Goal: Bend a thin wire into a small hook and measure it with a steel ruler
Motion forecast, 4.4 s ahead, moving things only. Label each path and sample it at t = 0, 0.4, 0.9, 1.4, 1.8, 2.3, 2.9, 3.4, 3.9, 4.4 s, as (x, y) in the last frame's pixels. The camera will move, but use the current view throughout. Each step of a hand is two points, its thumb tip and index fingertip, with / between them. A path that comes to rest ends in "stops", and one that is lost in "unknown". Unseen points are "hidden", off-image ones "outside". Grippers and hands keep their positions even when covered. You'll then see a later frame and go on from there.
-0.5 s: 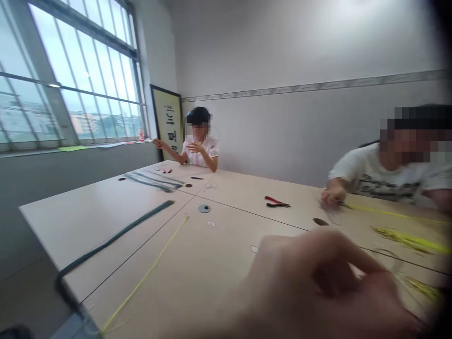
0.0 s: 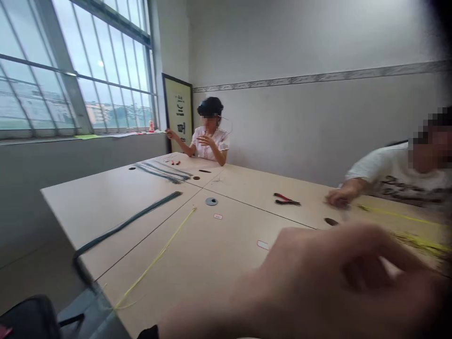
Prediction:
small wire hook with yellow thread: (410, 247) (387, 231) (379, 237) (382, 239) (379, 237) (383, 240) (374, 237) (377, 239) (411, 262) outside
left hand: (412, 285)/(417, 293) (365, 249)/(380, 272) (355, 244)/(365, 268) (360, 249)/(369, 275) (362, 247)/(370, 274) (365, 248)/(375, 274) (370, 251)/(381, 270) (367, 251)/(380, 275) (401, 268)/(396, 300) outside/(440, 335)

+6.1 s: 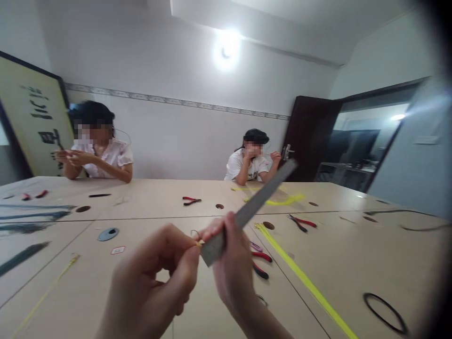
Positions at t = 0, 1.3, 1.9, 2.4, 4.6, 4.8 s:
small wire hook with yellow thread: hidden (205, 244) (208, 249) (209, 251) stops
steel ruler: (249, 211) (302, 255) (301, 257) (299, 257) (296, 263) (292, 264)
right hand: (227, 208)/(213, 233) (241, 231)/(251, 251) (236, 234)/(249, 259) (236, 238)/(251, 260) (235, 242)/(252, 266) (234, 242)/(251, 268)

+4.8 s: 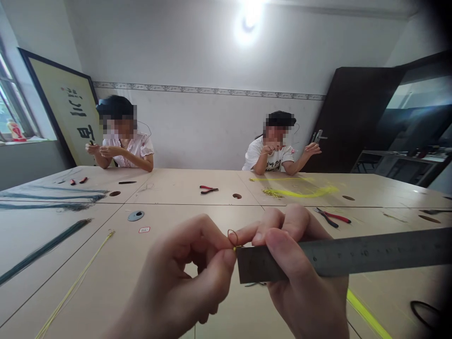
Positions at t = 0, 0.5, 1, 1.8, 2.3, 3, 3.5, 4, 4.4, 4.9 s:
steel ruler: (344, 256) (369, 258) (358, 257) (354, 254) (350, 256) (359, 256) (361, 256) (359, 257) (368, 258) (364, 257)
left hand: (237, 259)/(218, 275) (238, 256)/(219, 272) (236, 253)/(220, 272) (236, 249)/(219, 272) (231, 250)/(218, 273) (240, 257)/(219, 275) (241, 257)/(219, 277) (235, 252)/(215, 272) (230, 251)/(216, 275) (227, 249)/(219, 272)

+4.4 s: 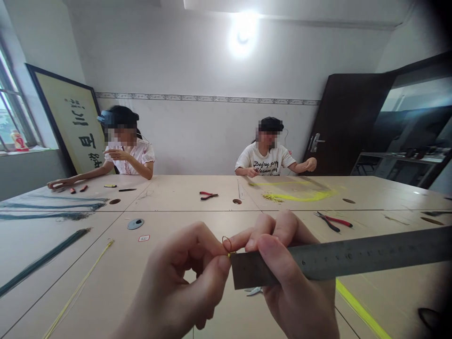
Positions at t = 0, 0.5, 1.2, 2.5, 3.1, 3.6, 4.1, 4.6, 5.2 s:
steel ruler: (340, 259) (337, 258) (331, 260) (326, 259) (325, 256) (324, 260) (329, 259) stops
left hand: (224, 255)/(212, 279) (222, 253)/(214, 276) (231, 246)/(219, 261) (222, 251)/(212, 275) (226, 254)/(213, 277) (226, 257)/(212, 283) (223, 257)/(211, 283) stops

